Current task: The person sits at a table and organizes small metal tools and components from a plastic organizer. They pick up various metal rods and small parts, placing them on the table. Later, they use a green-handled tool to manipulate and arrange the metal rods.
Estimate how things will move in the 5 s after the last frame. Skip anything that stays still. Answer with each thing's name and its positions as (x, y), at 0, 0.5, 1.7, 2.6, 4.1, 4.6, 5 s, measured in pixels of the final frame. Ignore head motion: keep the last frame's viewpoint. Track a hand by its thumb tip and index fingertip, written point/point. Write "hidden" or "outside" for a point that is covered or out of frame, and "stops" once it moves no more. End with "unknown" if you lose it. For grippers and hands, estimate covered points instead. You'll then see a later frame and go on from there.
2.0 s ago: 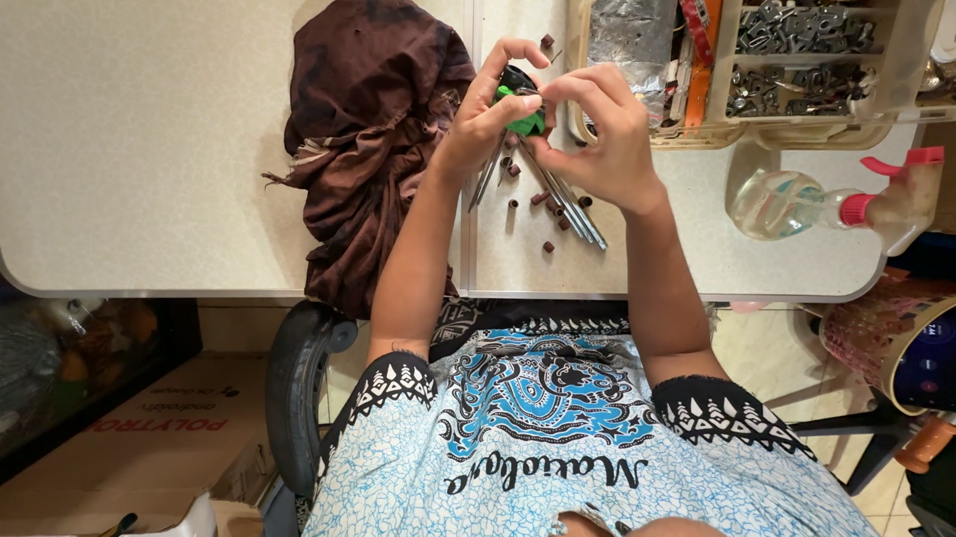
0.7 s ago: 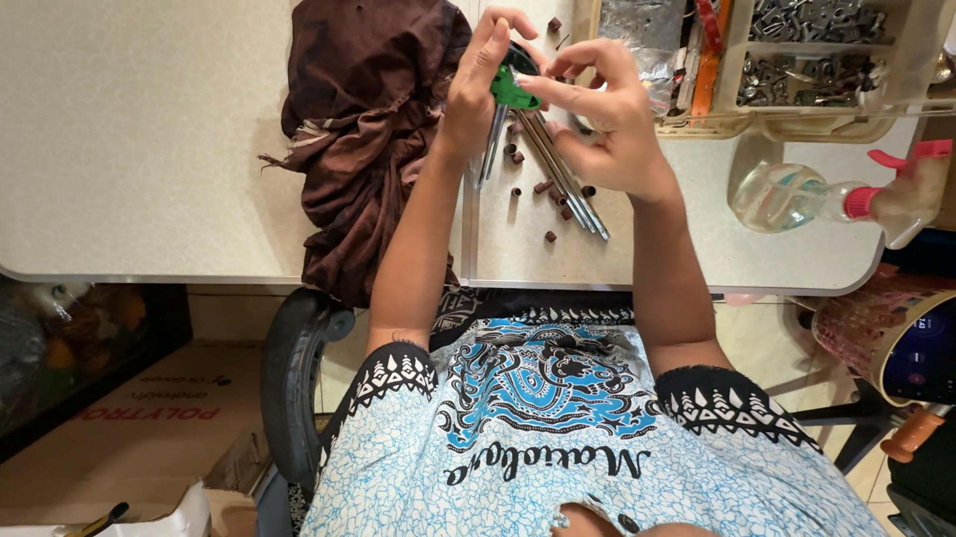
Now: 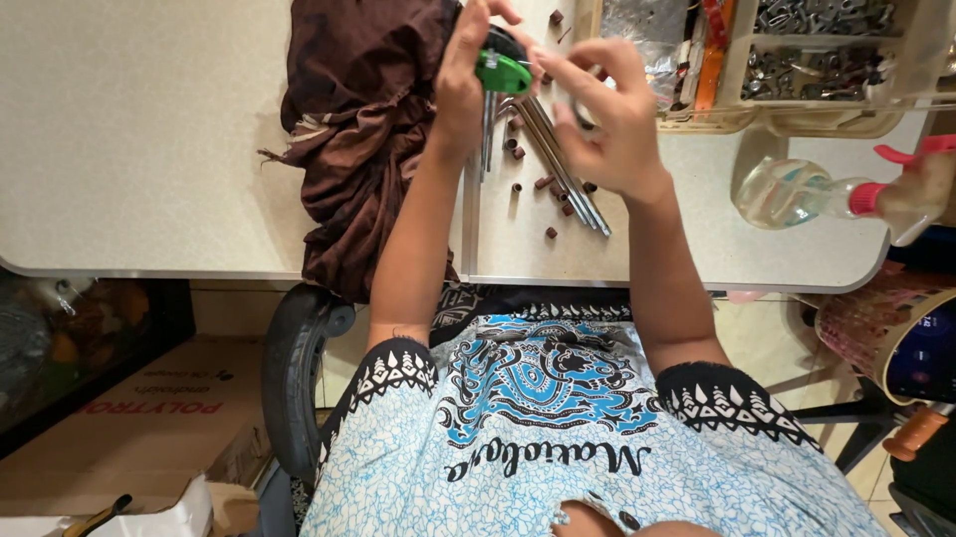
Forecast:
green and black hex key holder: (503, 63) (425, 42) (461, 47) (495, 66) (510, 74) (516, 79) (519, 75)
thin small hex key: hidden hidden hidden (642, 29) (571, 23) (542, 46) (529, 70)
left hand: (472, 12)/(510, 22) (385, 5)/(437, 11) outside/(474, 20) (449, 0)/(516, 37) (485, 6)/(539, 28) (489, 5)/(541, 32) (499, 4)/(543, 25)
right hand: (564, 106)/(542, 60) (604, 186)/(605, 179) (577, 155)/(577, 141) (598, 65)/(600, 60) (548, 63)/outside (541, 69)/outside (558, 72)/(536, 28)

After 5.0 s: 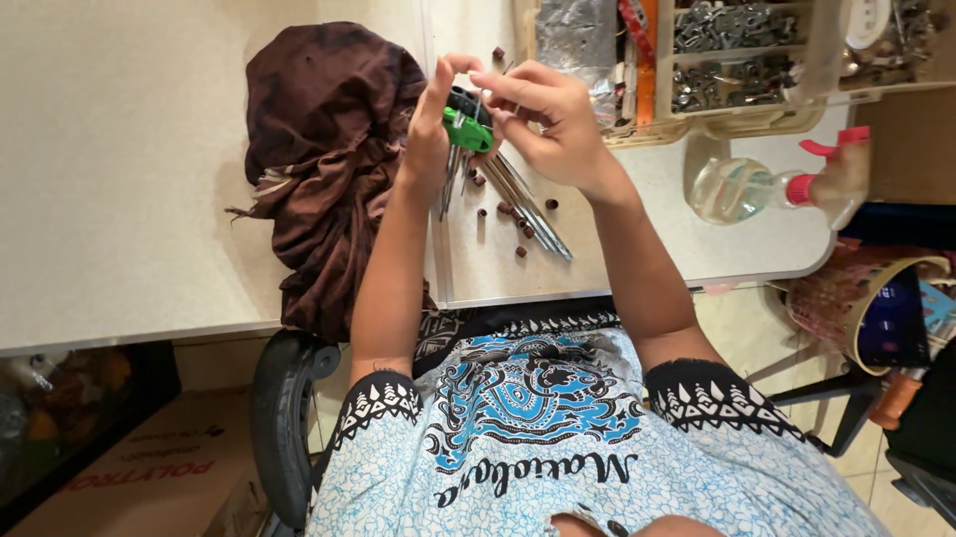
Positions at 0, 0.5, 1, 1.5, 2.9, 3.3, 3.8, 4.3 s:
green and black hex key holder: (468, 121) (470, 119) (470, 140) (462, 128) (438, 111) (440, 116) (434, 112) (433, 108)
left hand: (438, 61)/(485, 72) (462, 99)/(477, 72) (471, 111)/(486, 89) (450, 100)/(483, 72) (431, 88)/(427, 21) (442, 101)/(434, 32) (378, 77)/(434, 36) (414, 103)/(418, 28)
right hand: (504, 113)/(476, 78) (498, 112)/(489, 86) (491, 131)/(489, 127) (491, 131)/(485, 125) (510, 97)/(521, 49) (510, 103)/(506, 69) (511, 101)/(504, 86) (578, 184)/(567, 177)

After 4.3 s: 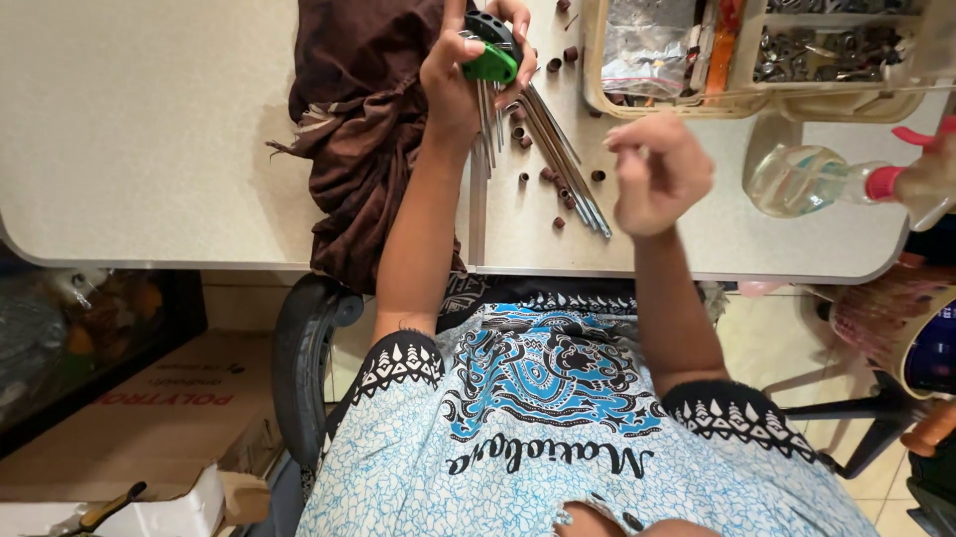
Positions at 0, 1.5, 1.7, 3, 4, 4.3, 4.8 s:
green and black hex key holder: (491, 51) (502, 69) (503, 71) (494, 62) (530, 23) (520, 11) (538, 11)
longer silver hex key: hidden hidden hidden (625, 124) outside outside (638, 12)
left hand: (473, 42)/outside (484, 54)/(503, 3) (489, 55)/(505, 3) (475, 44)/(496, 4) (535, 45)/outside (501, 12)/outside (499, 5)/outside
right hand: (633, 143)/(622, 133) (569, 158)/(572, 110) (569, 159)/(572, 117) (603, 142)/(620, 121) (630, 10)/outside (633, 14)/outside (641, 9)/outside

